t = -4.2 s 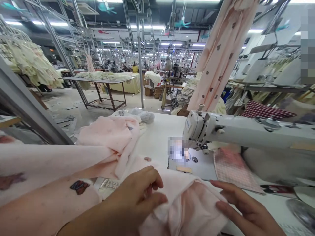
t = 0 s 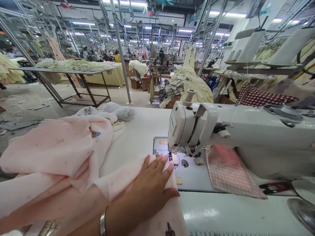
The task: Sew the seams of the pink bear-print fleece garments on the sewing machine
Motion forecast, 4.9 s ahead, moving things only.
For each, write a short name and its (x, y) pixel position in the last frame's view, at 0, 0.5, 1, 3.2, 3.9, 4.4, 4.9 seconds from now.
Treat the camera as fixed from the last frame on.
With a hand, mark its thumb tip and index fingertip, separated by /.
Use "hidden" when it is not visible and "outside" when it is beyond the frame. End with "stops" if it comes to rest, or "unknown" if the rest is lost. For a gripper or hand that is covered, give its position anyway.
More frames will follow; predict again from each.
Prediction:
pink bear-print fleece garment: (125, 193) (125, 194) (125, 187) hidden hidden (116, 205) (120, 204)
left hand: (179, 191)/(174, 168) (179, 183)/(170, 182) (179, 217)/(177, 189) unknown

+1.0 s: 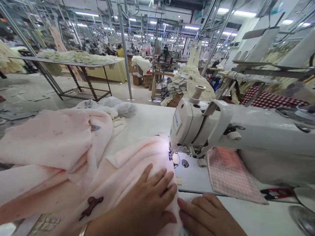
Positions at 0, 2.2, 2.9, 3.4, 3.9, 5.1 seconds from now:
pink bear-print fleece garment: (123, 184) hidden hidden (113, 202) (117, 201) (113, 191)

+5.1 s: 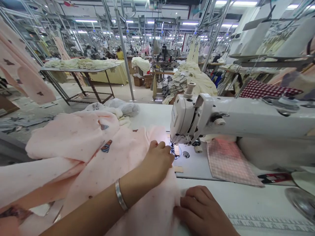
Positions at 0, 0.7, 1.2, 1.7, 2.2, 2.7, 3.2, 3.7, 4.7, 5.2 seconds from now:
pink bear-print fleece garment: (123, 177) (126, 164) (130, 164) (131, 160) (128, 164) (123, 170) (124, 165) (124, 165) (122, 159) (125, 153)
left hand: (170, 160)/(168, 164) (173, 166)/(174, 156) (171, 169)/(174, 171) (168, 146)/(167, 149) unknown
right hand: (183, 212)/(176, 212) (182, 181)/(175, 183) (183, 186)/(173, 185) (176, 161)/(171, 159) (107, 213)/(93, 197) (160, 178)/(153, 167) (174, 187)/(169, 175) (179, 186)/(173, 176) unknown

